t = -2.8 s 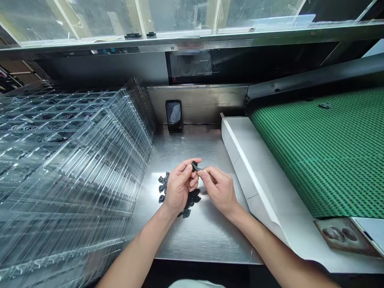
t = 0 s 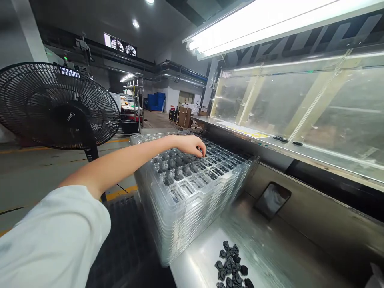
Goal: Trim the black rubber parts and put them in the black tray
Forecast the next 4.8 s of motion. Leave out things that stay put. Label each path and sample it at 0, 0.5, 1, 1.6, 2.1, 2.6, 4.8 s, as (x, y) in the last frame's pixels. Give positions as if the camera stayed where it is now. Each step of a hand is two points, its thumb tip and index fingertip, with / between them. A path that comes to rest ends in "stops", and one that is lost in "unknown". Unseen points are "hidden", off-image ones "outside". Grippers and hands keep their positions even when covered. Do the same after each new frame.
left hand: (200, 156)/(203, 158) (203, 148)/(207, 150) outside unknown

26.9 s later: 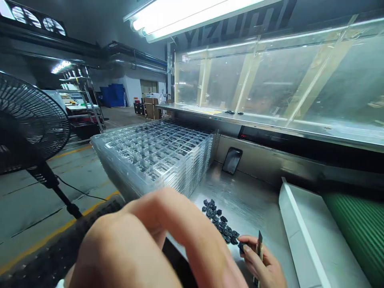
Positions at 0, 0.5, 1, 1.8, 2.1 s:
small trimming knife: (259, 254) (261, 256) (271, 257) (238, 213) (249, 220)
black rubber part: (242, 248) (243, 250) (249, 243) (236, 200) (241, 203)
right hand: (243, 243)/(238, 240) (244, 244)/(238, 242) (254, 238)/(246, 234) (240, 203)/(234, 195) (244, 208)/(244, 198)

